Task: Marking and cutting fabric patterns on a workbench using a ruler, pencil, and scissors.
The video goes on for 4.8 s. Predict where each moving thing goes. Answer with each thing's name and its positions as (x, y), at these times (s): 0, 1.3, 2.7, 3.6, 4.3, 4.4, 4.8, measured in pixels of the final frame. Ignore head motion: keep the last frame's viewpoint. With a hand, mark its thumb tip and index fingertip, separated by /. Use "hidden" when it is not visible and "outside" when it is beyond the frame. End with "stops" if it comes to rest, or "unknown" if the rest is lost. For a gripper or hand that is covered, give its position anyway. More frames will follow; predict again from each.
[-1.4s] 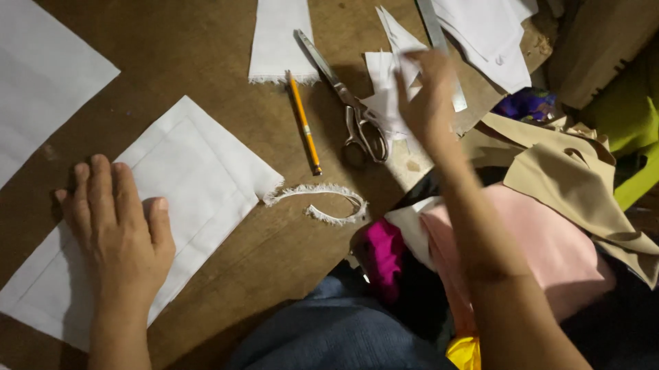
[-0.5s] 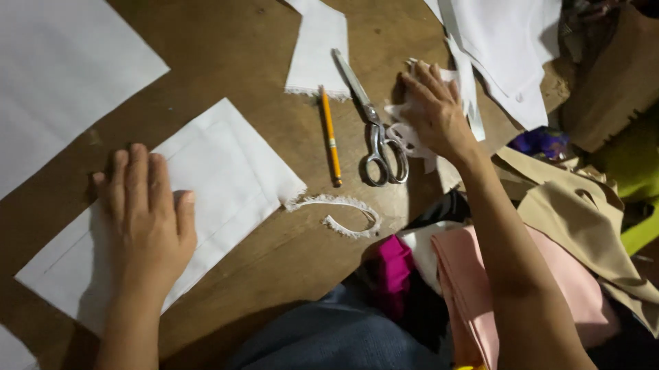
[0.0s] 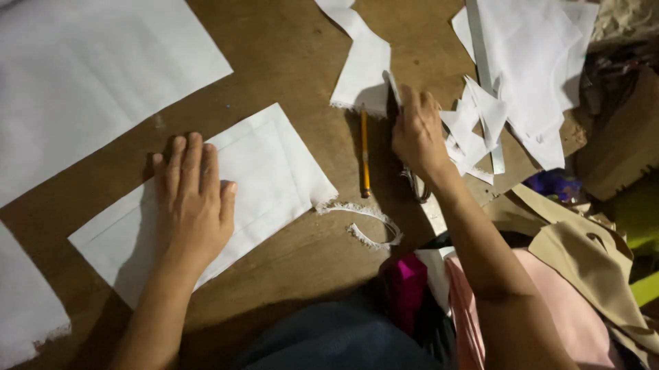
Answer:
white fabric rectangle with pencil lines: (206, 200) (197, 210) (188, 229) (189, 212) (196, 197) (197, 198) (203, 200)
metal scissors: (404, 132) (454, 124) stops
long curved white fabric scrap: (362, 46) (364, 77) (340, 134) (339, 177) (377, 196) (380, 197) (384, 199)
left hand: (234, 183)/(210, 146) (228, 191)/(202, 154) (242, 156)/(230, 149) (236, 129)/(235, 132) (231, 134)/(257, 115) (235, 133)/(257, 113) (253, 133)/(261, 127)
right hand: (409, 116)/(402, 85) (324, 74)/(321, 34) (329, 124)/(314, 101) (313, 183)/(298, 149) (327, 197)/(310, 186) (330, 196)/(313, 187) (331, 194)/(315, 186)

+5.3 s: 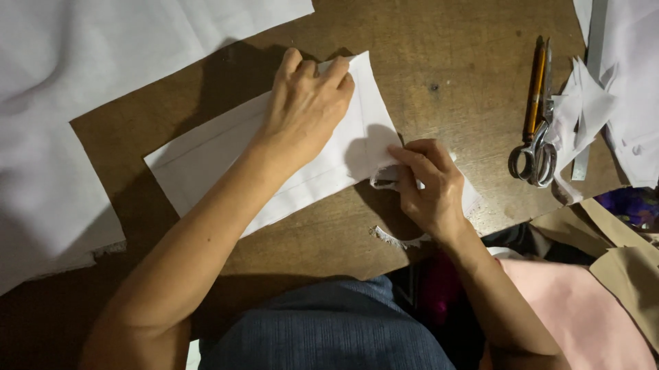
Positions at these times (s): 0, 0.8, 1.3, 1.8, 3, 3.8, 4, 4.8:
white fabric rectangle with pencil lines: (273, 146) (281, 152) (282, 151) (288, 163) (291, 157) (296, 156) stops
long curved white fabric scrap: (465, 187) (469, 191) (471, 193) (470, 199) (471, 204) (446, 217) (444, 222) (469, 190)
left hand: (320, 102)/(339, 77) (353, 124)/(344, 74) (361, 128)/(341, 72) (353, 126)/(342, 80) (333, 125)/(352, 89) (368, 161)/(363, 96) (370, 159)/(364, 94) (313, 152)/(309, 104)
right hand: (406, 162)/(392, 149) (407, 157)/(395, 156) (412, 155)/(399, 156) (415, 159)/(401, 159) (416, 158)/(401, 157) (428, 155)/(403, 153) (407, 160)/(396, 154) (405, 159)/(394, 154)

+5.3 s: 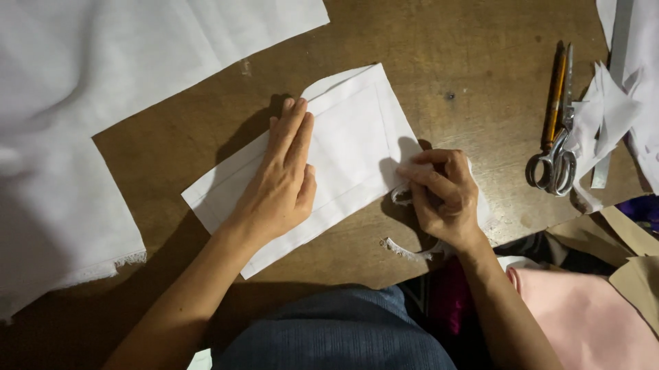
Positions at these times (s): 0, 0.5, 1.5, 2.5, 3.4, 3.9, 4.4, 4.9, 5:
long curved white fabric scrap: (481, 203) (483, 203) (478, 197) (479, 199) (437, 181) (449, 193) stops
thin frayed white fabric strip: (414, 254) (414, 254) (414, 254) (414, 254) (414, 254) (404, 249) (427, 228) stops
left hand: (306, 167)/(310, 115) (311, 132)/(304, 99) (307, 124)/(295, 118) (300, 121)/(304, 112) (375, 169)/(374, 125) (374, 168)/(375, 125) (374, 172)/(375, 127) (365, 169)/(358, 139) (358, 167)/(355, 142)
right hand: (414, 178)/(401, 171) (414, 180)/(401, 175) (412, 179)/(396, 170) (412, 178)/(397, 169) (455, 185)/(440, 191) (412, 219)/(411, 202) (536, 183)/(543, 178) (548, 175)/(559, 169) (547, 178)/(559, 174)

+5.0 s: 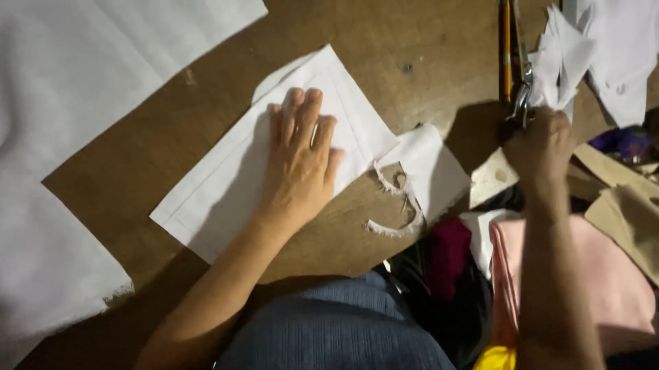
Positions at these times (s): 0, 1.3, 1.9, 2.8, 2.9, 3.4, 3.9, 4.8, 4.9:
white fabric rectangle with pencil lines: (276, 171) (278, 157) (278, 159) (276, 161) (275, 161) (277, 163) (273, 162) stops
metal scissors: (524, 74) (413, 215) (401, 201) (391, 191) (387, 184) (387, 185) (377, 167) (374, 162) (370, 143)
left hand: (336, 150)/(329, 126) (346, 158)/(344, 108) (348, 162)/(332, 99) (351, 163)/(325, 92) stops
right hand: (523, 126)/(534, 120) (407, 263)/(413, 274) (392, 241)/(390, 237) (382, 229)/(392, 237) (379, 223)/(381, 230) (378, 229)/(389, 235) (373, 198)/(388, 217) (366, 189)/(387, 206) (365, 179)/(382, 198)

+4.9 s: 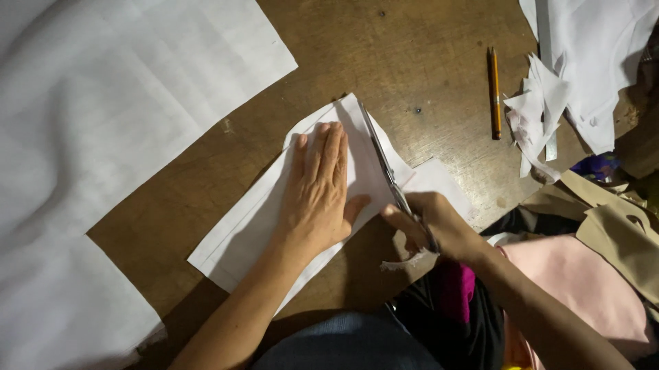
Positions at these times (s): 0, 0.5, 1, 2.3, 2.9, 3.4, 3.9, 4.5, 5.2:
white fabric rectangle with pencil lines: (302, 203) (298, 201) (295, 207) (285, 213) (284, 211) (285, 212) (284, 211) (283, 213) (279, 214)
metal scissors: (394, 185) (385, 167) (423, 145) (447, 176) (446, 175) (444, 178) (426, 174) (404, 170) (409, 164)
long curved white fabric scrap: (432, 179) (432, 179) (443, 152) (467, 136) stops
thin frayed white fabric strip: (406, 263) (406, 263) (422, 241) (454, 207) stops
left hand: (370, 200)/(343, 134) (368, 204)/(342, 135) (368, 203)/(345, 139) (371, 224)/(371, 202) (371, 223)/(372, 200) (369, 222)/(372, 201) (367, 225)/(372, 200) (365, 227)/(371, 201) (379, 226)/(373, 200)
right hand: (383, 213)/(398, 230) (376, 203)/(391, 212) (409, 172)/(430, 182) (475, 189)/(485, 195) (470, 199)/(478, 194) (463, 207)/(479, 196) (448, 207)/(461, 193) (426, 197)/(451, 184) (427, 193)/(452, 176)

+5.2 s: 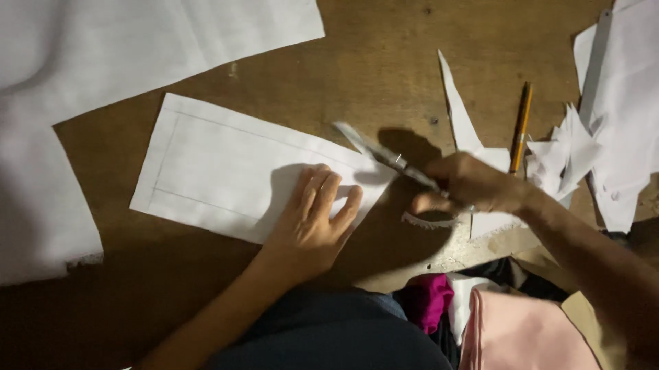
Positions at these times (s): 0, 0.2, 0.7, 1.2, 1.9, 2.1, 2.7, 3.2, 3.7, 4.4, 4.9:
metal scissors: (407, 170) (444, 127) (423, 71) (422, 74) (422, 74) (422, 74) (422, 74) (422, 74) (425, 95) (426, 292) (388, 294)
yellow pencil: (522, 127) (522, 127) (522, 127) (522, 127) (586, 100) (573, 99) (525, 98) (482, 96) (468, 112) (444, 139) (444, 139)
small pointed white fabric sliver: (352, 137) (354, 135) (354, 135) (435, 159) (447, 186) stops
left hand: (355, 221)/(357, 192) (356, 225)/(359, 192) (357, 229)/(363, 194) (352, 227)/(361, 195) (353, 229)/(360, 195) (351, 229)/(355, 196) (315, 199)/(343, 187) (326, 207)/(335, 199) (331, 210)/(344, 205) (326, 212)/(352, 203) (321, 211)/(354, 202)
right hand: (416, 205)/(447, 197) (436, 176)/(466, 167) (409, 119)/(429, 107) (423, 188)/(426, 170) (563, 109)/(582, 87) (615, 122)/(615, 115) unknown

